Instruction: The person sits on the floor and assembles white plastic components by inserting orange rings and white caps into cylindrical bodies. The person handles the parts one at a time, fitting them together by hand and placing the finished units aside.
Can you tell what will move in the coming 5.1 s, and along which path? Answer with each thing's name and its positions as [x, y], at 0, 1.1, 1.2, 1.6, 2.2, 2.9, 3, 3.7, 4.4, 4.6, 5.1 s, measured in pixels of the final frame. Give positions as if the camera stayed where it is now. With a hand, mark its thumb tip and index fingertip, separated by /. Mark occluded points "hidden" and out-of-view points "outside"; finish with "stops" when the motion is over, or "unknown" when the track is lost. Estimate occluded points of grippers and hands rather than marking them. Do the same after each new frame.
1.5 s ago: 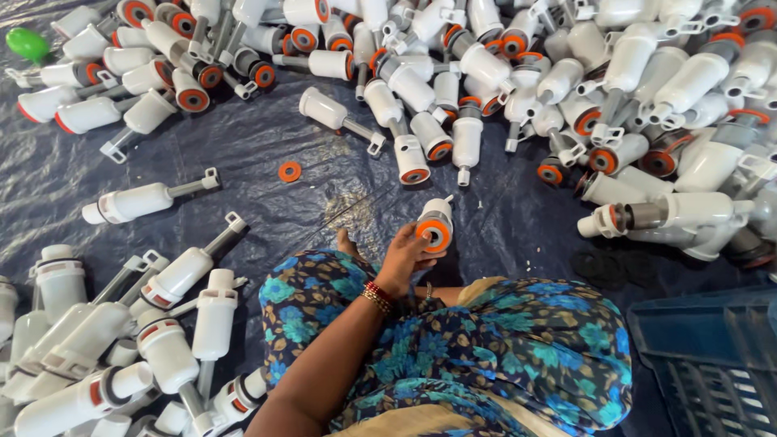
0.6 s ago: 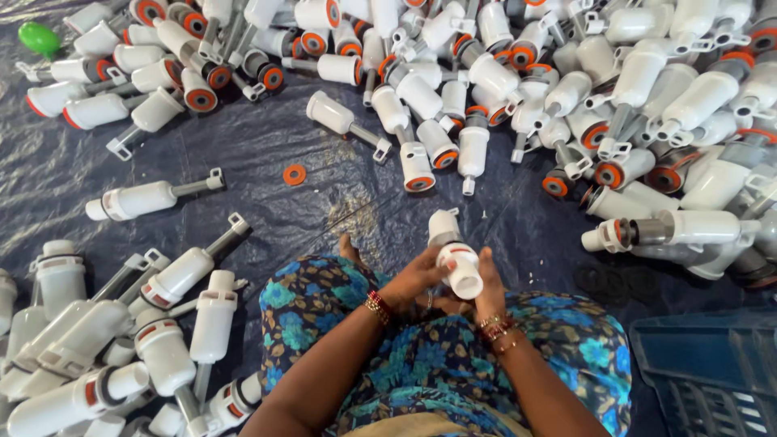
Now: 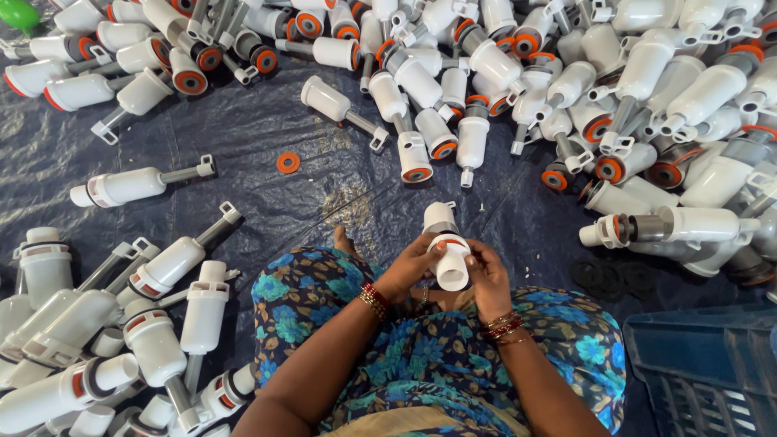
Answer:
white cylindrical valve body with orange ring: [439, 221] [438, 221] [438, 222] [440, 226] [450, 249] [452, 246] [453, 251] [455, 236] [453, 245] [454, 239] [449, 250]
white slotted cap with spout: [452, 263] [453, 270] [451, 270] [450, 283] [456, 308] [455, 304] [457, 309] [457, 282] [453, 303] [458, 284] [443, 309]
left hand: [443, 245]/[449, 239] [447, 258]/[443, 243] [448, 260]/[443, 241] [451, 264]/[448, 251] [450, 299]/[444, 279] [450, 292]/[447, 273] [452, 296]/[450, 277] [444, 273]/[442, 263] [453, 291]/[454, 274] [446, 275]/[443, 257] [444, 297]/[448, 282]
right hand: [467, 255]/[463, 242] [467, 258]/[466, 247] [465, 258]/[463, 247] [461, 270]/[465, 259] [463, 298]/[469, 283] [467, 296]/[469, 280] [467, 300]/[470, 283] [472, 284]/[472, 271] [458, 289]/[464, 276] [473, 280]/[470, 270] [450, 302]/[457, 282]

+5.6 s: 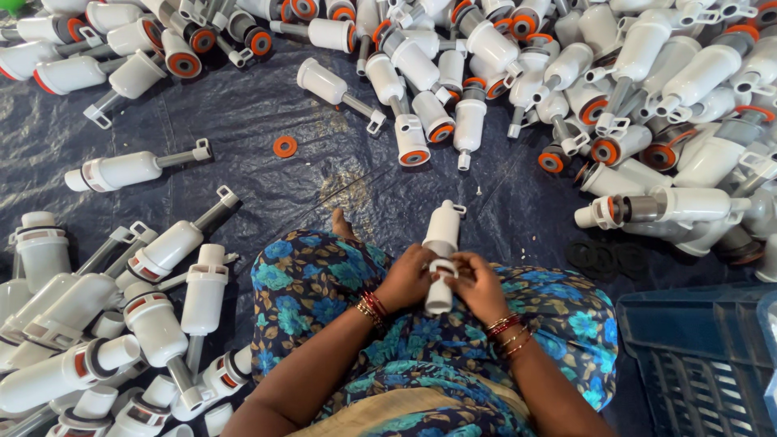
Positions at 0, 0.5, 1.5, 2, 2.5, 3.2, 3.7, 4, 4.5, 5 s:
white cylindrical valve body with orange ring: [442, 231] [447, 225] [448, 226] [449, 223] [452, 224] [467, 232] [439, 242] [437, 270] [446, 334] [461, 342]
white slotted cap with spout: [441, 286] [447, 279] [447, 279] [447, 268] [437, 249] [405, 215] [391, 223] [391, 240] [398, 293] [414, 308]
left hand: [437, 274]/[434, 260] [455, 312]/[446, 252] [455, 312]/[448, 250] [457, 295]/[442, 238] [435, 252]/[434, 225] [378, 213]/[412, 204] [396, 215]/[405, 203] [401, 242]/[412, 221] [410, 320]/[430, 267] [439, 317]/[430, 289]
right hand: [447, 278]/[453, 262] [460, 271]/[463, 257] [458, 275]/[459, 255] [465, 270]/[462, 254] [468, 260]/[471, 243] [459, 254]/[473, 211] [424, 258]/[436, 216] [418, 289]/[442, 237] [430, 362]/[434, 286] [430, 358]/[450, 290]

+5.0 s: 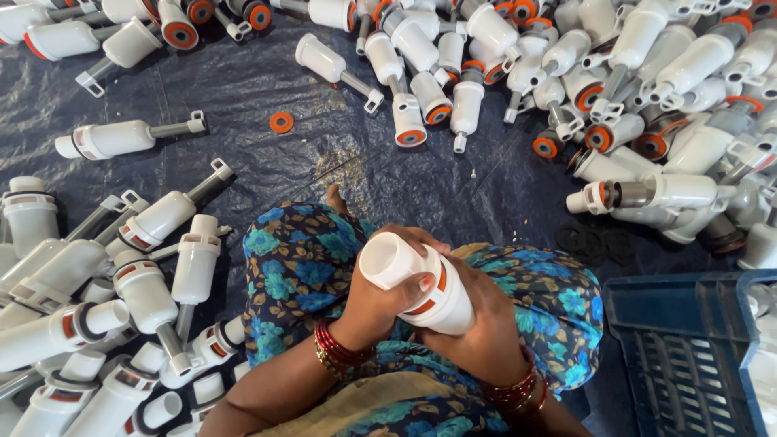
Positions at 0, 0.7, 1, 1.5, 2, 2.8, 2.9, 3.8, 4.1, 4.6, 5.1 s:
white cylindrical valve body with orange ring: [449, 308] [449, 288] [445, 329] [443, 261] [443, 253] [428, 252] [427, 251] [449, 349] [449, 240] [439, 224] [442, 224]
white slotted cap with spout: [404, 272] [408, 252] [407, 288] [409, 216] [411, 211] [397, 216] [392, 220] [412, 379] [453, 236] [442, 220] [445, 221]
left hand: [428, 280]/[421, 254] [426, 263]/[413, 227] [424, 311]/[424, 268] [431, 225]/[419, 197] [434, 218]/[420, 185] [418, 219]/[402, 188] [420, 218]/[398, 187] [451, 394]/[443, 373] [482, 254]/[470, 224] [459, 239]/[449, 208] [462, 239]/[452, 205]
right hand: [419, 327]/[440, 260] [420, 307]/[452, 250] [423, 362]/[419, 288] [420, 271]/[443, 215] [418, 275]/[441, 215] [402, 269]/[431, 211] [400, 256]/[438, 208] [415, 360]/[408, 301] [490, 234]/[502, 200] [574, 246]/[575, 227] [563, 258]/[571, 252]

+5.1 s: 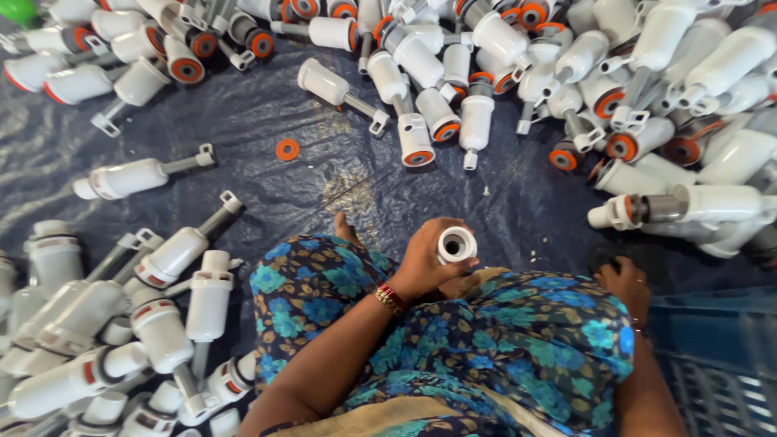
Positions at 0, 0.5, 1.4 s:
black rubber washer: [607, 261] [597, 227] [464, 243]
left hand: [475, 263]/[463, 228] [479, 262]/[465, 226] [455, 250]/[462, 216]
right hand: [590, 271]/[598, 264] [608, 218]/[606, 217] [481, 245]/[474, 228]

